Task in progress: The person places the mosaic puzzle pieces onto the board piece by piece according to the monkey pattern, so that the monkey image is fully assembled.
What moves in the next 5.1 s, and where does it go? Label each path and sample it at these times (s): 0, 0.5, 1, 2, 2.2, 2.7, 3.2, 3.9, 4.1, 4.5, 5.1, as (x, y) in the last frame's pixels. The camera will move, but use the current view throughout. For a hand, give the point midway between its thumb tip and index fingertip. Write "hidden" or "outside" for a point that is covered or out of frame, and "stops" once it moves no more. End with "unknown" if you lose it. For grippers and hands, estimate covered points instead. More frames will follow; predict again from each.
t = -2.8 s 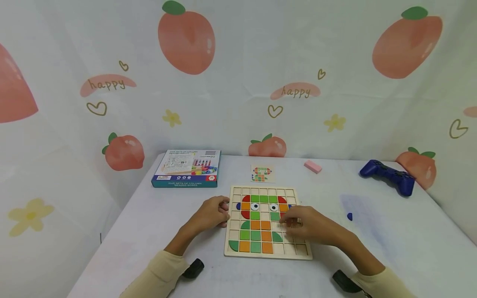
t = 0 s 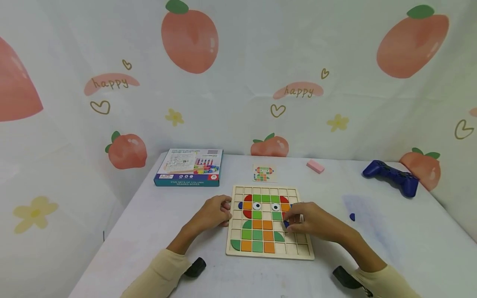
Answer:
blue semicircle puzzle piece: (286, 223) (262, 224) (245, 229) (236, 234) stops
right hand: (283, 228) (258, 230) (241, 235) (231, 236) (230, 238) (244, 225) (281, 205) (322, 201) (334, 204) (346, 209) (349, 213)

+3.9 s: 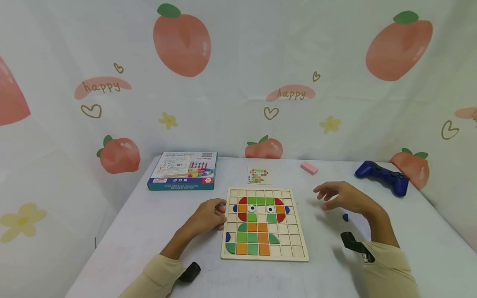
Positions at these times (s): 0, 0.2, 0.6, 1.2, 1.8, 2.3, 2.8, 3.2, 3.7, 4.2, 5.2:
blue semicircle puzzle piece: (346, 217) (346, 217) (346, 216) (345, 214) (344, 213) (341, 212) (338, 210) (335, 207) (314, 202) (288, 204) (240, 223)
right hand: (316, 201) (328, 205) (339, 210) (342, 213) (345, 210) (344, 209) (338, 212) (334, 210) (312, 205) (285, 206) (235, 226)

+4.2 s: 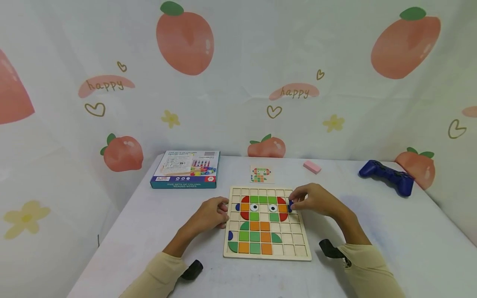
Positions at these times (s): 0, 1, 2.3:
blue semicircle puzzle piece: (291, 204) (243, 222) (232, 225)
right hand: (288, 206) (238, 224) (237, 225)

